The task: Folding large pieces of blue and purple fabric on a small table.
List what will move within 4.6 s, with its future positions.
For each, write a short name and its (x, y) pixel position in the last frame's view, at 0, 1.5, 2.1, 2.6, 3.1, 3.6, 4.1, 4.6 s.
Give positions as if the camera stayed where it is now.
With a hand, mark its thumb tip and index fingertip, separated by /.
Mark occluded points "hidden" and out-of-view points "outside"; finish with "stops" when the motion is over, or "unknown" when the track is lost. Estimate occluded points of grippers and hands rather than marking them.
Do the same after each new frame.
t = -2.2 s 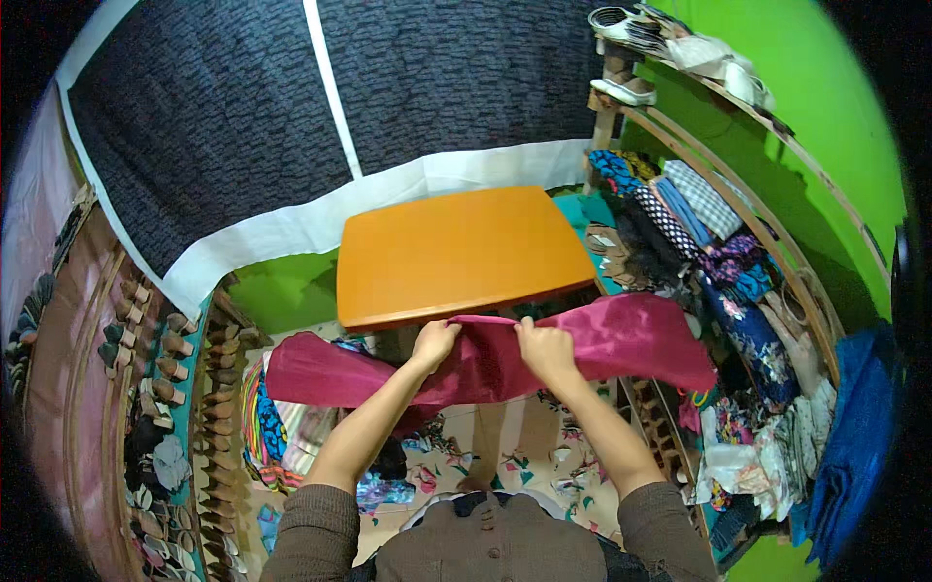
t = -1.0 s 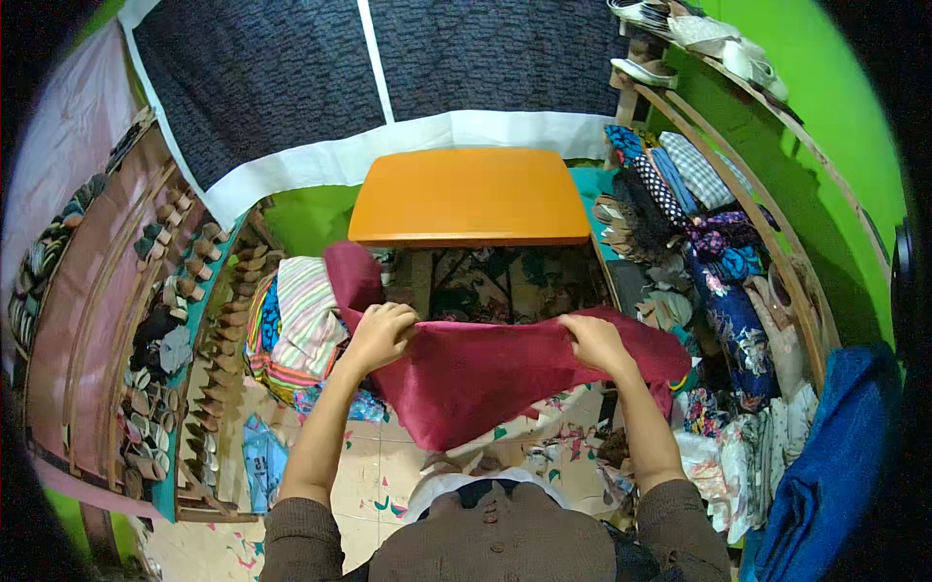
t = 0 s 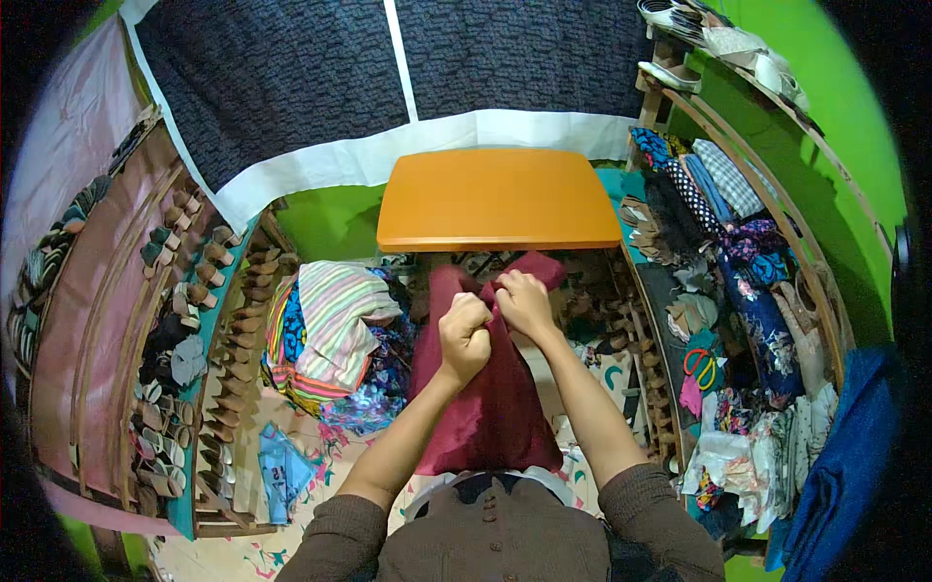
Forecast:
magenta satin fabric: (492, 393) (451, 364) (445, 379) (465, 328) (537, 241) (507, 196) (500, 181) (536, 183)
left hand: (485, 328)/(487, 322) (385, 248)/(380, 242) (426, 370)/(438, 335) (448, 289)/(426, 270) (486, 195)/(461, 184) (458, 157)/(435, 154) (449, 150)/(437, 141) (488, 193)/(482, 180)
right hand: (500, 292)/(498, 288) (546, 399)/(544, 359) (522, 396)/(516, 382) (596, 350)/(601, 338) (630, 201)/(631, 186) (564, 135)/(564, 124) (532, 127)/(533, 118) (520, 192)/(530, 185)

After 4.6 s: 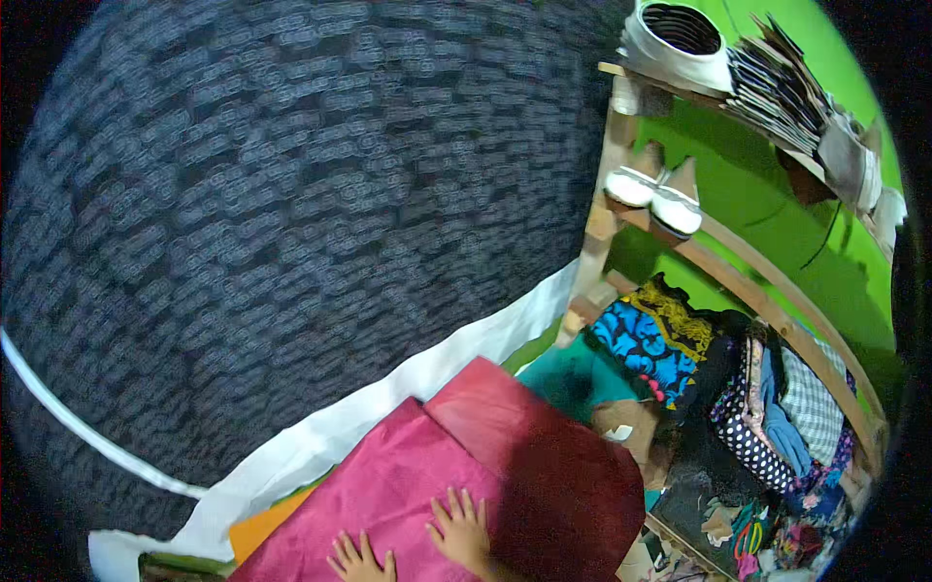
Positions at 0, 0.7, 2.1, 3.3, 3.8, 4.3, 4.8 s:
magenta satin fabric: (444, 487) (440, 529) (447, 542) (481, 534) (480, 542) (467, 555) (474, 537)
left hand: (386, 551)/(361, 531) (498, 510)/(509, 485) (502, 532)/(488, 509) (431, 419)/(414, 401) (435, 437)/(430, 426) (420, 472)/(410, 460) (412, 436)/(394, 442)
right hand: (431, 524)/(438, 499) (563, 471)/(562, 449) (555, 515)/(566, 479) (576, 581)/(630, 556) (467, 490)/(532, 411) (450, 494)/(461, 428) (572, 569)/(588, 564)

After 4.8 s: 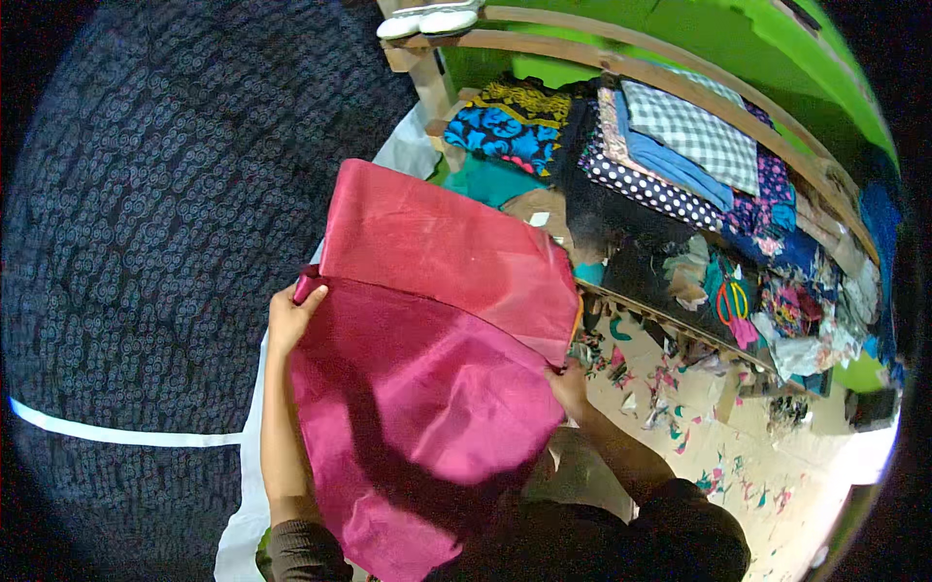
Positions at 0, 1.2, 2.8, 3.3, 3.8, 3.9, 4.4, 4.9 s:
magenta satin fabric: (425, 356) (405, 352) (420, 372) (422, 348) (410, 351) (407, 347) (411, 360) (408, 356)
left hand: (322, 288)/(316, 300) (262, 267)/(268, 275) (274, 290)/(273, 304) (246, 270)/(251, 272) (229, 267)/(232, 266) (225, 265)/(228, 263) (212, 283)/(215, 286) (226, 291)/(231, 292)
right hand: (548, 366)/(565, 358) (526, 309)/(570, 262) (586, 265)/(635, 222) (579, 286)/(575, 276) (571, 279)/(543, 278) (582, 283)/(551, 284) (564, 252)/(514, 270) (552, 293)/(519, 255)

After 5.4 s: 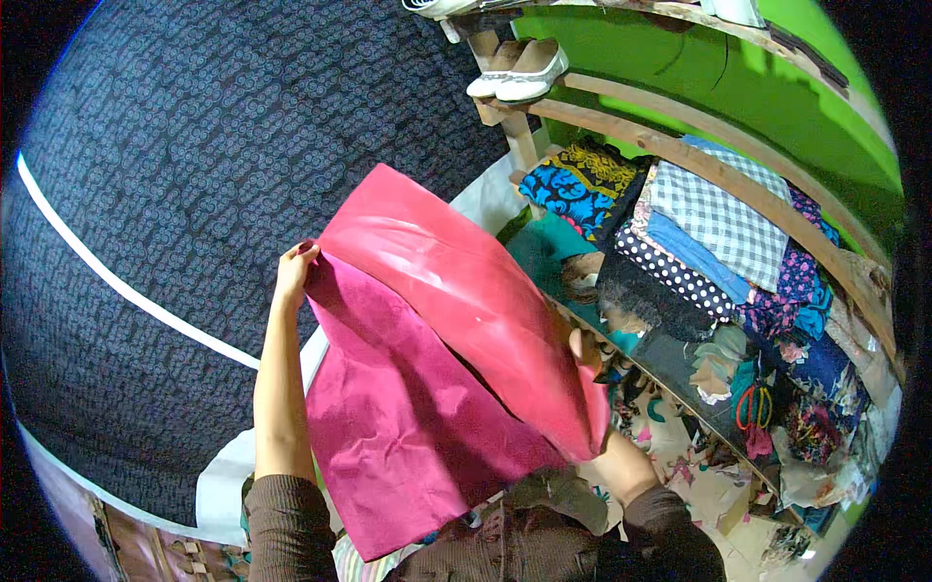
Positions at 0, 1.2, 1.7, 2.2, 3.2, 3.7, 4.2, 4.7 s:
magenta satin fabric: (434, 361) (396, 403) (420, 406) (429, 387) (434, 406) (434, 408) (421, 410) (395, 409)
left hand: (313, 248)/(317, 248) (304, 271)/(304, 264) (435, 343)/(429, 318) (470, 344)/(455, 311) (508, 476)/(505, 449) (446, 488)/(419, 478) (367, 506)/(351, 510) (396, 472)/(385, 466)
right hand: (544, 382)/(524, 368) (447, 367)/(446, 346) (480, 365)/(482, 308) (526, 360)/(523, 351) (529, 404)/(517, 380) (535, 403)/(524, 379) (426, 460)/(426, 437) (364, 434)/(354, 408)

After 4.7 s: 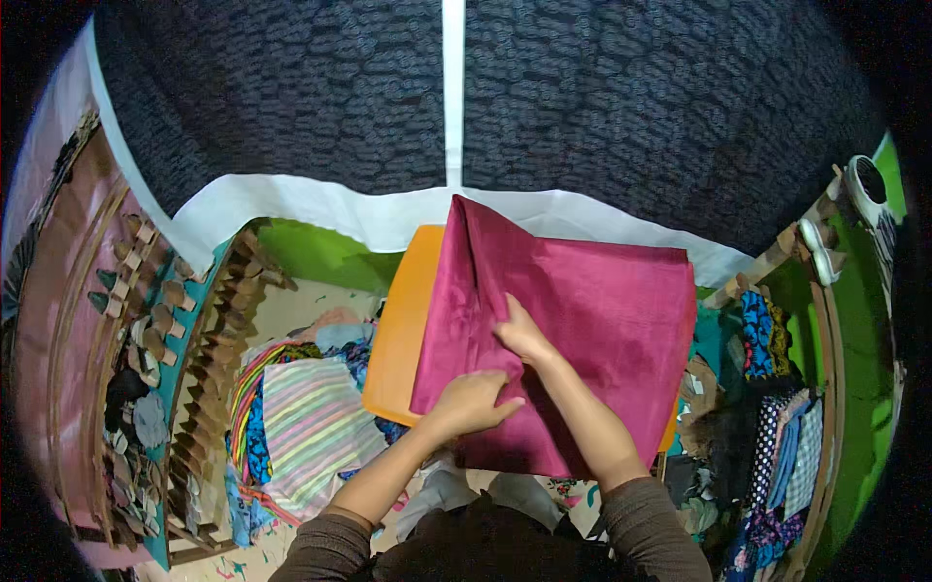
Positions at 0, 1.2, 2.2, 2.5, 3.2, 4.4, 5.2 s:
magenta satin fabric: (561, 342) (660, 362) (552, 352) (554, 352) (582, 356) (608, 340) (572, 294)
left hand: (511, 395)/(499, 377) (659, 381)/(650, 364) (429, 301)/(420, 256) (425, 323)/(440, 276) (452, 357)/(454, 347) (453, 405)/(456, 392) (475, 276)/(460, 278)
right hand: (495, 324)/(502, 291) (675, 337)/(688, 330) (501, 350)/(487, 334) (541, 373)/(528, 360) (658, 429)/(676, 426) (727, 363)/(741, 350) (648, 322)/(662, 321)

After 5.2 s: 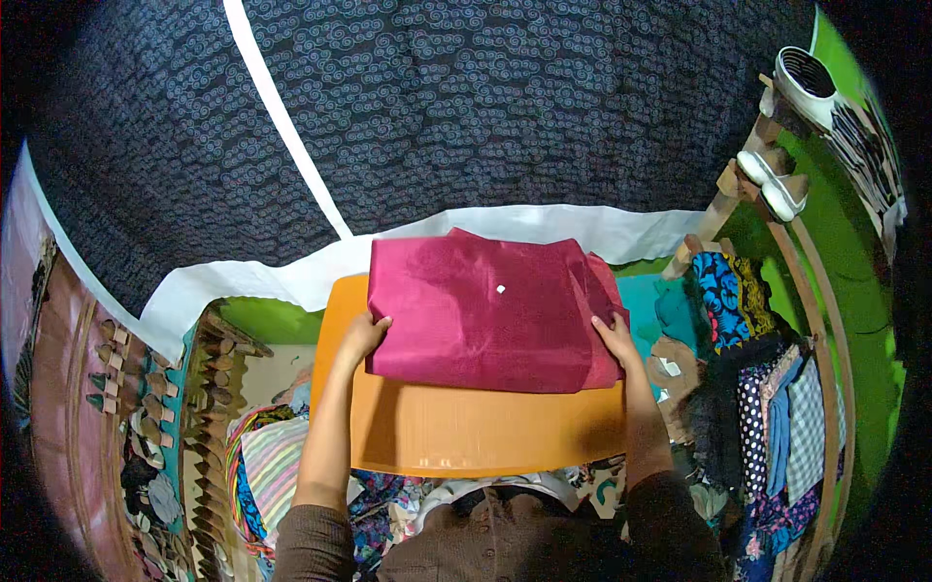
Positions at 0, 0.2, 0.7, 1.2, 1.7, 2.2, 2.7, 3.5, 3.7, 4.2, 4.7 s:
magenta satin fabric: (492, 313) (489, 319) (494, 311) (523, 315) (517, 322) (515, 326) (520, 323) (469, 354) (440, 400) (440, 371) (446, 376)
left hand: (385, 322)/(376, 326) (387, 343)/(374, 345) (380, 287)/(373, 289) (418, 286)/(404, 291) (456, 318)/(440, 296) (497, 357)/(483, 329) (486, 417)/(486, 379) (385, 430)/(397, 412) (344, 438)/(364, 424) (390, 408)/(386, 368) (393, 458)/(389, 441)
right hand: (589, 319)/(610, 311) (576, 320)/(605, 314) (588, 319)/(612, 310) (594, 317)/(618, 314) (581, 325)/(605, 306) (510, 356)/(521, 332) (514, 357)/(524, 332) (560, 424)/(548, 408) (539, 441)/(532, 417) (525, 381)/(529, 347) (526, 444)/(505, 423)

